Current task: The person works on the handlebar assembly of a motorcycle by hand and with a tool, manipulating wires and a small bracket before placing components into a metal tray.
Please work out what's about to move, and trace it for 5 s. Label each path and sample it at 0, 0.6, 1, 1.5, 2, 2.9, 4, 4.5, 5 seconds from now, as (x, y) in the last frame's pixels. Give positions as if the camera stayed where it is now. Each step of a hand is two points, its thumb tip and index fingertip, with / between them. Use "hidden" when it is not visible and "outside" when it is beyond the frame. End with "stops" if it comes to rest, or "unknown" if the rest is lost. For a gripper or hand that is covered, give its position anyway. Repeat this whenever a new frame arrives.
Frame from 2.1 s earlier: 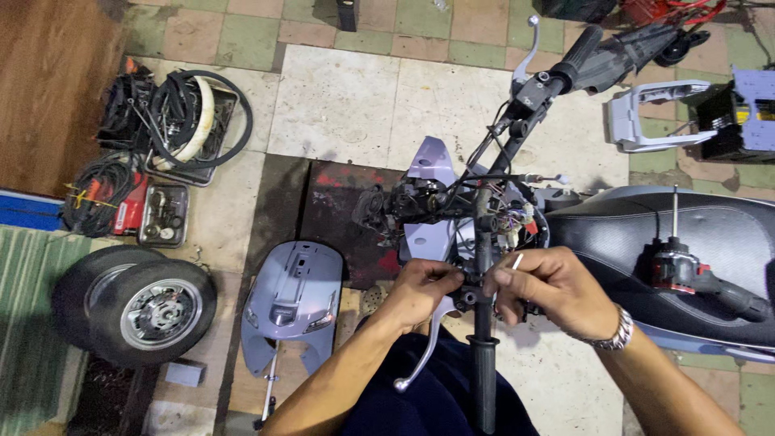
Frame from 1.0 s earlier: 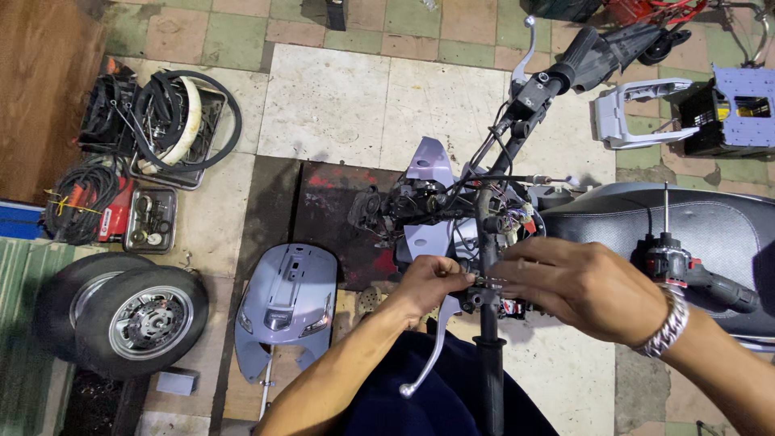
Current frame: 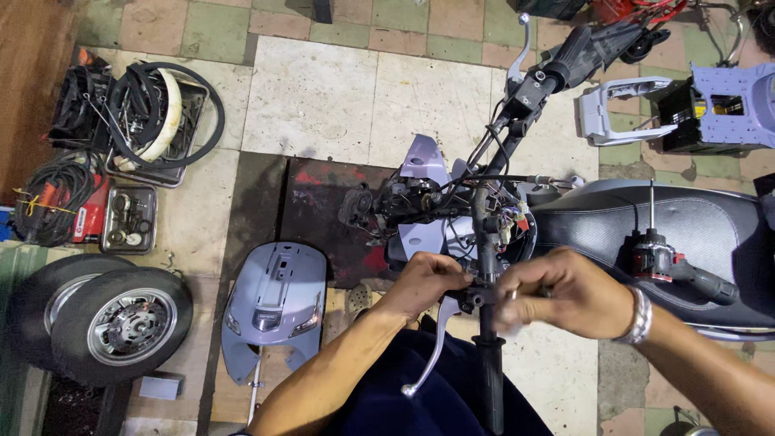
silver L-shaped socket wrench: (510, 298) (482, 278) (511, 272) (498, 280) (498, 276) hidden (496, 277) (509, 283) (521, 288)
left hand: (471, 279)/(468, 283) (473, 278)/(474, 279) (472, 277)/(471, 281) (471, 276)/(467, 280) (469, 275)/(466, 275) (464, 277)/(467, 276) (464, 278)/(463, 280) (461, 278)/(462, 279) (454, 286)/(461, 281)
right hand: (503, 317)/(495, 322) (490, 246)/(505, 291) (545, 244)/(507, 275) (525, 291)/(512, 270) (516, 295)/(503, 261) (482, 299)/(492, 280) (516, 280)/(489, 262) (507, 303)/(540, 274) (486, 280)/(483, 275)

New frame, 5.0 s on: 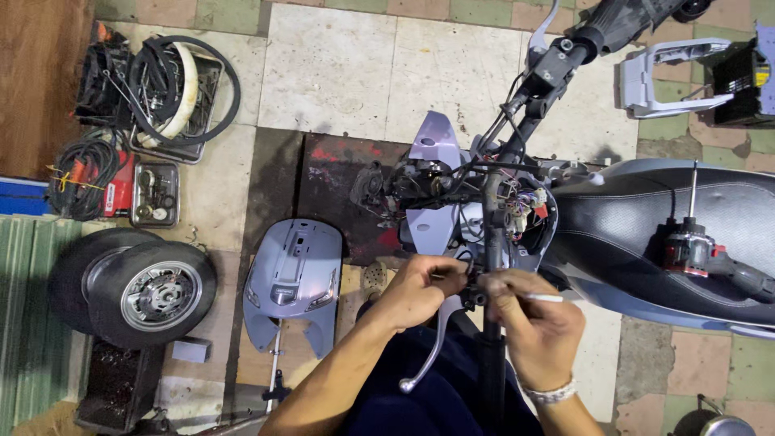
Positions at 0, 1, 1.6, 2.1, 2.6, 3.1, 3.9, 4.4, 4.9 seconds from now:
silver L-shaped socket wrench: (533, 297) (504, 271) (495, 271) (492, 296) (497, 301) (509, 285) (507, 257) (509, 294) (493, 294)
right hand: (494, 285)/(491, 279) (536, 281)/(515, 263) (523, 273)/(497, 253) (520, 331)/(517, 319) (496, 308)/(497, 307) (516, 296)/(507, 276) (511, 285)/(492, 275) (522, 303)/(549, 311) (489, 303)/(498, 296)

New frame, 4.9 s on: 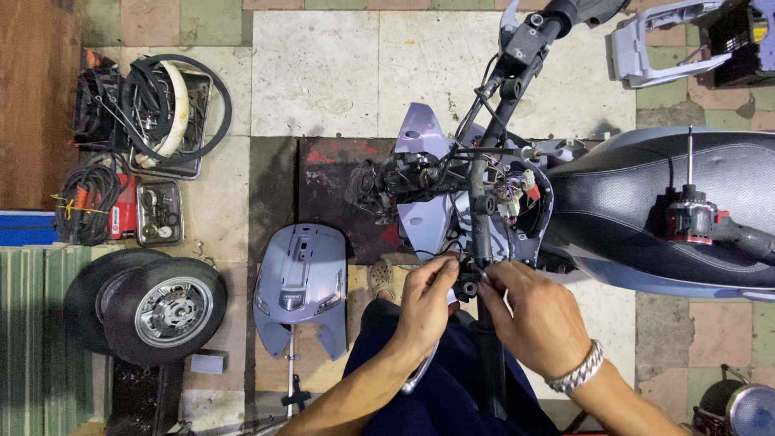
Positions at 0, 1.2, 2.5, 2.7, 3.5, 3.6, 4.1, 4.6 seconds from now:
silver L-shaped socket wrench: (487, 279) (515, 218) (482, 281) (484, 273) (509, 217) (502, 212) (507, 215) (519, 222)
right hand: (483, 287)/(493, 280) (510, 278)/(476, 260) (481, 295)/(496, 293) (486, 286)/(488, 281) (523, 273)/(486, 258) (520, 271)/(479, 258) (512, 266)/(477, 256) (506, 274)/(478, 256)

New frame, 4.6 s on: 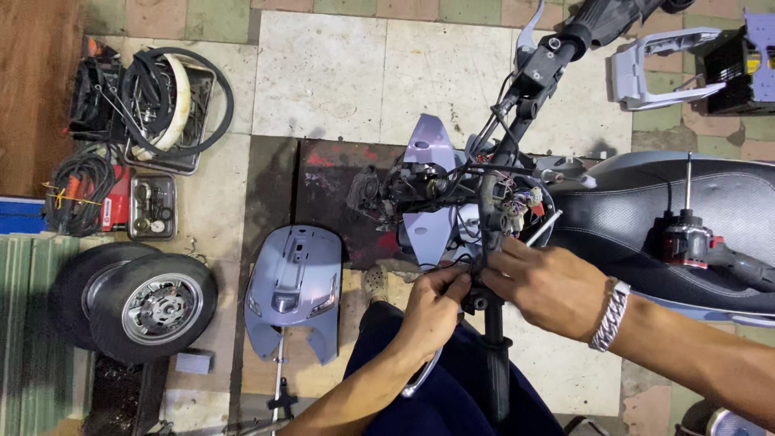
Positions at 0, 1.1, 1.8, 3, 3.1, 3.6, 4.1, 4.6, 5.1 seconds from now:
silver L-shaped socket wrench: (530, 241) (490, 322) (506, 287) (531, 230) (535, 231) (515, 267) (493, 315) (484, 301) (492, 321)
left hand: (469, 275)/(482, 274) (456, 274)/(470, 275) (466, 278)/(481, 281) (471, 274)/(481, 273) (471, 275)/(480, 271) (469, 274)/(477, 269) (459, 275)/(469, 274) (460, 278)/(469, 274) (465, 285)/(466, 289)
right hand: (515, 292)/(488, 272) (492, 373)/(506, 334) (510, 297)/(509, 283) (509, 289)/(494, 280) (507, 290)/(492, 280) (528, 261)/(542, 217) (490, 366)/(514, 371) (484, 318)/(492, 312) (498, 341)/(501, 328)

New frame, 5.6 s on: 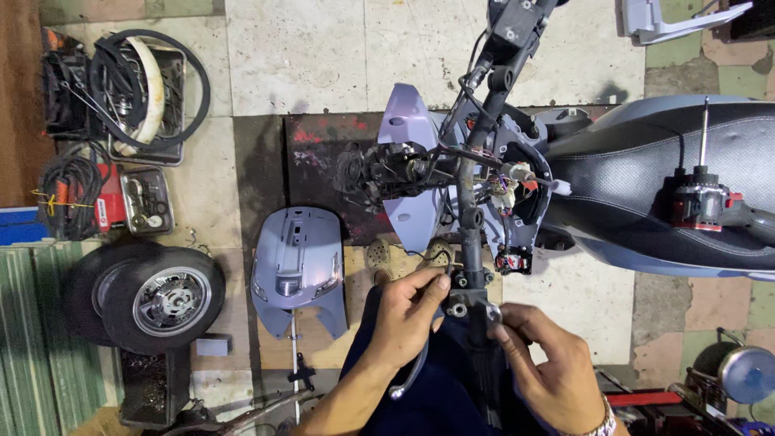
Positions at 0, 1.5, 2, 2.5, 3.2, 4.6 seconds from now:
silver L-shaped socket wrench: (494, 316) (520, 219) (505, 262) (479, 316) (483, 290) (484, 271)
left hand: (447, 276)/(458, 283) (453, 273)/(463, 267) (452, 272)/(461, 268) (441, 269)/(455, 271) (447, 286)/(460, 277) (454, 281)/(464, 283)
right hand: (500, 331)/(500, 315) (508, 289)/(477, 268) (508, 271)/(516, 234) (478, 364)/(497, 318) (496, 300)/(488, 283) (487, 286)/(488, 251)

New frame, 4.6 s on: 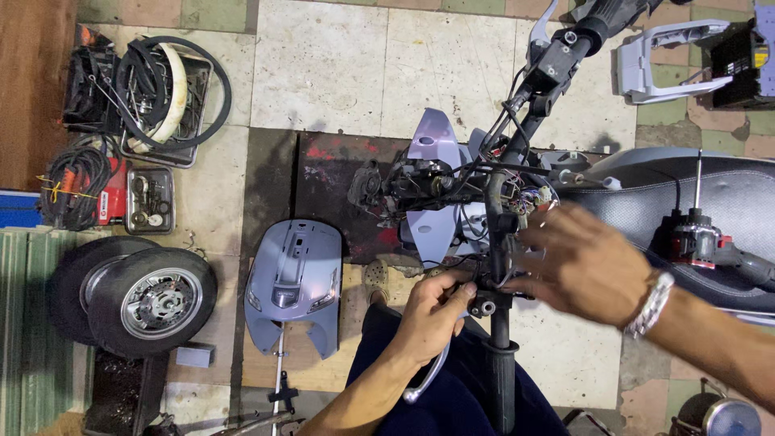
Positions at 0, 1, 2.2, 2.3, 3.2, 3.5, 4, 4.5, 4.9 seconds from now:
silver L-shaped socket wrench: (509, 274) (498, 322) (525, 218) (524, 216) (522, 247) (507, 273) (497, 320) (513, 279) (544, 258)
left hand: (474, 286)/(482, 290) (464, 281)/(473, 283) (465, 274)/(476, 269) (466, 274)/(478, 270) (467, 275)/(475, 280) (464, 272)/(472, 278) (458, 273)/(469, 280) (463, 278)/(469, 281) (465, 274)/(472, 284)
right hand: (510, 288)/(514, 256) (497, 346)/(513, 357) (521, 286)/(491, 270) (519, 286)/(489, 269) (515, 265)/(536, 220) (518, 276)/(560, 264) (491, 359)/(506, 326) (512, 294)/(512, 281) (503, 285)/(495, 271)

